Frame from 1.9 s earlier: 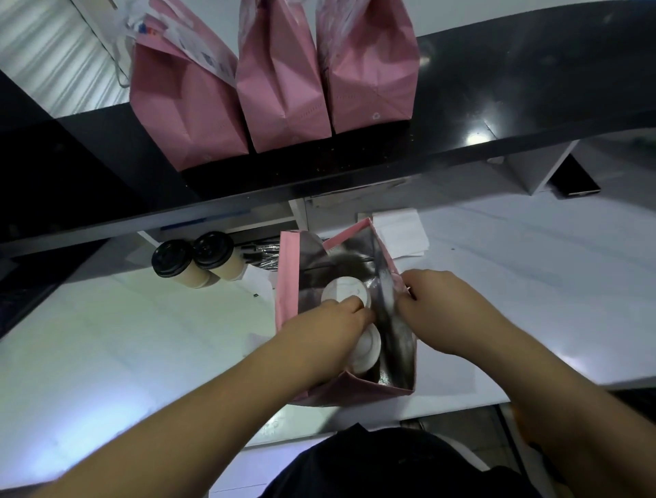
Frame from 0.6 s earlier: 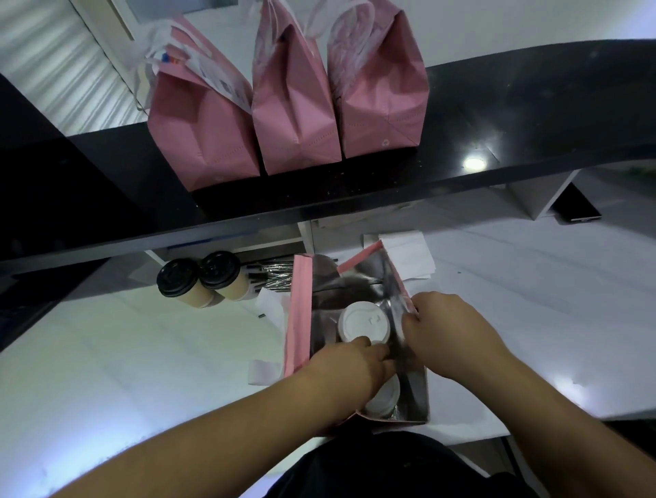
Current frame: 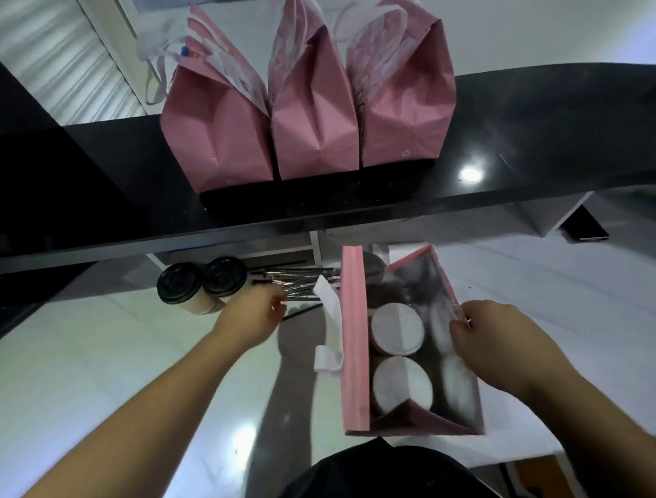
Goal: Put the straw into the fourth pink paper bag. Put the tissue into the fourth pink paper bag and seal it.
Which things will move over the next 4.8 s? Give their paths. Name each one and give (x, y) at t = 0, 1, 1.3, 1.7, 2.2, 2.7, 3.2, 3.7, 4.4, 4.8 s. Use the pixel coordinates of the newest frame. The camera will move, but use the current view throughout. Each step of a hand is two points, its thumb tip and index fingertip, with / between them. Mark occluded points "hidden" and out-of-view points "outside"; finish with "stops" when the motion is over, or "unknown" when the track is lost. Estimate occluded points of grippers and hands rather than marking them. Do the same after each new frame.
pink paper bag with white handles: (408, 344) (402, 347) (405, 348) (406, 346) (409, 351) (407, 349) (412, 350) (399, 351) (389, 349) (393, 339)
paper cup with white lid: (402, 386) (402, 386) (402, 386) (402, 386) (402, 386) (402, 386) (402, 386) (393, 388) (347, 373) (347, 374)
paper cup with white lid: (397, 329) (397, 329) (397, 329) (397, 329) (397, 329) (397, 329) (397, 329) (403, 332) (408, 367) (405, 374)
wrapped black straws: (300, 311) (316, 312) (287, 313) (318, 285) (409, 355) hidden hidden hidden hidden hidden
left hand: (280, 304)/(284, 303) (295, 316)/(311, 314) (286, 318)/(282, 323) (315, 291)/(320, 276) (426, 333)/(413, 329) (413, 320)/(418, 317) (395, 349)/(372, 325) (340, 366)/(336, 378) (317, 283)/(330, 288) (312, 284)/(327, 284)
right hand: (462, 319)/(469, 345) (450, 322)/(454, 344) (440, 324)/(447, 343) (436, 323)/(443, 336) (455, 318)/(459, 332) (457, 320)/(463, 333) (440, 293)/(445, 264) (429, 267)/(420, 267) (463, 331)/(475, 362) (437, 280)/(428, 274)

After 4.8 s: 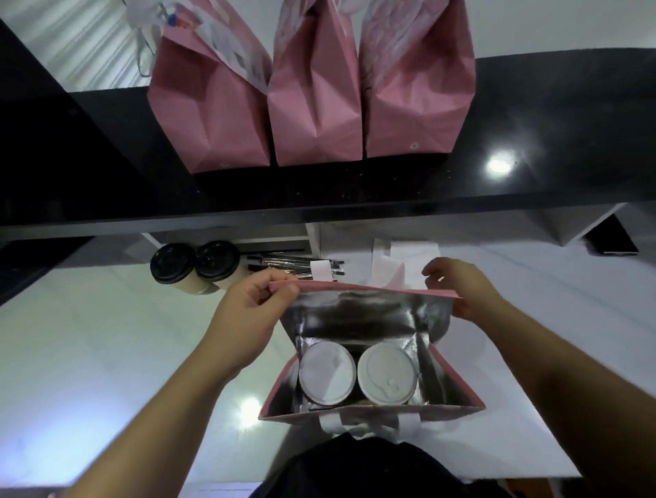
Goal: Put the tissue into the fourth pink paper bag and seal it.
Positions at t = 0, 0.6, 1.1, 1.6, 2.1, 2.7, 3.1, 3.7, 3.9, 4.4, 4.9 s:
pink paper bag with white handles: (369, 351) (371, 342) (372, 341) (369, 345) (369, 341) (366, 344) (364, 358) (358, 374) (362, 376) (363, 376) (371, 380)
white tissue: (414, 262) (414, 262) (410, 260) (410, 259) (408, 260) (422, 256) (397, 313) (353, 380) (346, 388) (355, 403) (355, 403)
left hand: (292, 284)/(306, 287) (295, 282)/(306, 282) (297, 282)/(308, 280) (296, 285)/(307, 283) (295, 285)/(305, 284) (297, 285)/(309, 285) (294, 282)/(307, 288) (300, 288)/(311, 294) (297, 295)/(308, 296) (270, 314)/(266, 295) (290, 397)/(311, 359)
right hand: (434, 286)/(426, 277) (418, 274)/(407, 256) (417, 268)/(418, 263) (415, 266)/(408, 256) (416, 264)/(415, 262) (433, 245)/(433, 242) (416, 291)/(399, 288) (356, 354)/(350, 344) (362, 347)/(347, 319) (475, 401)/(467, 362) (442, 397)/(422, 362)

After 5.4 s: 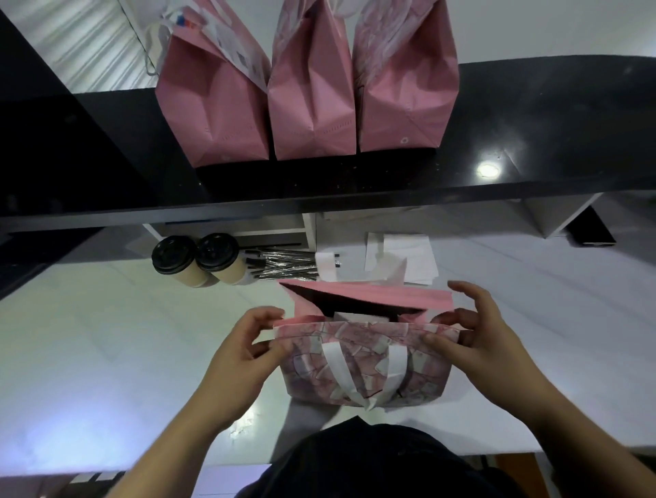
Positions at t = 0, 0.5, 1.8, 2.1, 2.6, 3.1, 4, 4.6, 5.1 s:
pink paper bag with white handles: (366, 344) (367, 345) (375, 356) (375, 355) (368, 353) (363, 352) (566, 186) (521, 82) (476, 74)
left hand: (289, 342)/(287, 312) (294, 325)/(294, 302) (363, 330)/(379, 325) (349, 333)/(360, 325) (287, 327)/(310, 316) (292, 311)/(310, 308) (452, 198)/(469, 165) (543, 100)/(523, 66) (510, 100)/(486, 73)
right hand: (426, 335)/(444, 287) (440, 333)/(437, 311) (393, 329)/(395, 329) (437, 338)/(435, 334) (444, 332)/(437, 333) (409, 342)/(409, 332) outside outside outside/(538, 4)

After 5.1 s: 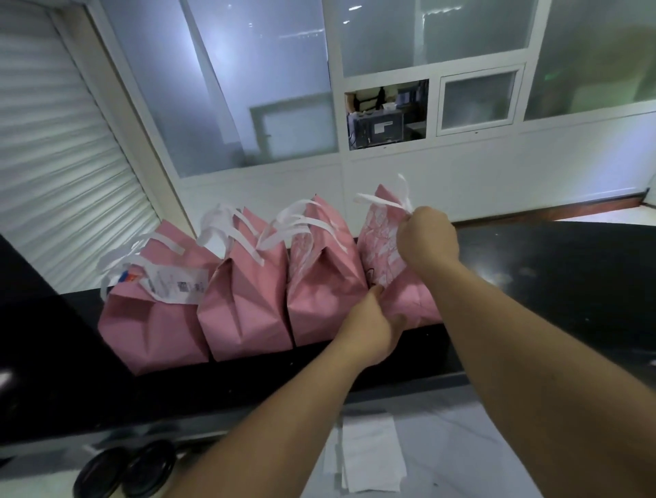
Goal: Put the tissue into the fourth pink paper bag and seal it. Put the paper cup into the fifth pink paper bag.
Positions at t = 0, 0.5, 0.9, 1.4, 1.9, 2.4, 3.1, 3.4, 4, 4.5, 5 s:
pink paper bag with white handles: (398, 262) (402, 265) (409, 274) stops
left hand: (403, 317)/(385, 285) (408, 347)/(397, 308) (453, 490)/(451, 415) outside unknown
right hand: (415, 220)/(414, 231) (434, 283)/(456, 264) (499, 494)/(540, 459) unknown

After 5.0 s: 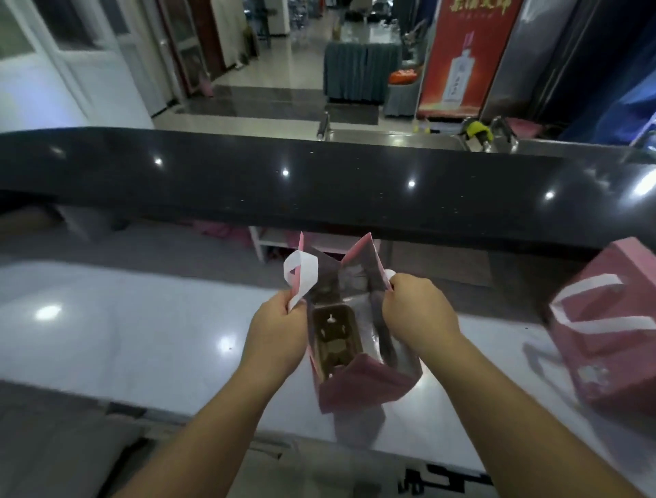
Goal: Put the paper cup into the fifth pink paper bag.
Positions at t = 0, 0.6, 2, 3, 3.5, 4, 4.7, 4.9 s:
pink paper bag with white handles: (354, 327) (39, 447) outside outside outside outside outside outside
left hand: (304, 287)/(316, 302) outside unknown
right hand: (397, 289)/(392, 294) (17, 396)/(13, 415) outside outside outside outside outside outside

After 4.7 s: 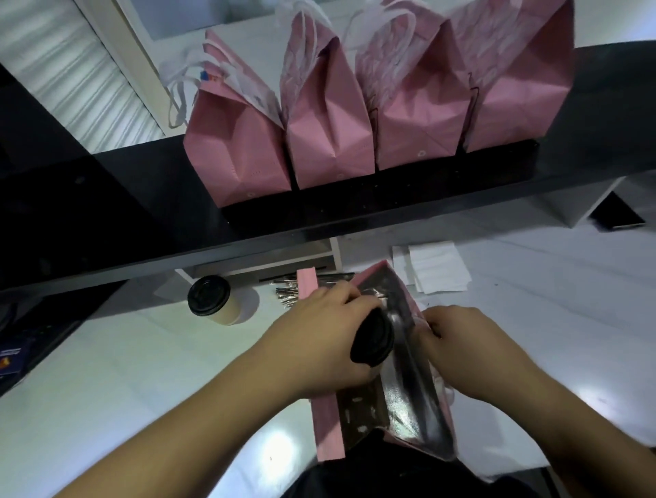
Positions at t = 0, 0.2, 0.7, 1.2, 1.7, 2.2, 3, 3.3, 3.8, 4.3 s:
brown paper cup with black lid: (369, 334) (364, 338) (362, 337) (370, 333) (362, 333) (353, 334) stops
brown paper cup with black lid: (214, 300) (214, 300) (214, 300) (214, 300) (214, 300) (216, 294) (235, 297) (320, 291) (383, 373) (378, 399)
left hand: (377, 363)/(385, 292) (351, 353)/(371, 308) (355, 356)/(365, 313) (358, 348)/(376, 305) (400, 328)/(399, 310) (227, 296)/(216, 282) (231, 320)/(220, 267) (305, 335)/(305, 239) (375, 398)/(396, 339) (361, 393)/(392, 360)
right hand: (419, 318)/(439, 348) (420, 319)/(438, 347) (426, 324)/(443, 352) (423, 322)/(437, 353) (417, 322)/(428, 350) (404, 320)/(418, 347) (401, 323)/(424, 349) (403, 329)/(417, 353) (419, 328)/(426, 350) (419, 330)/(430, 353)

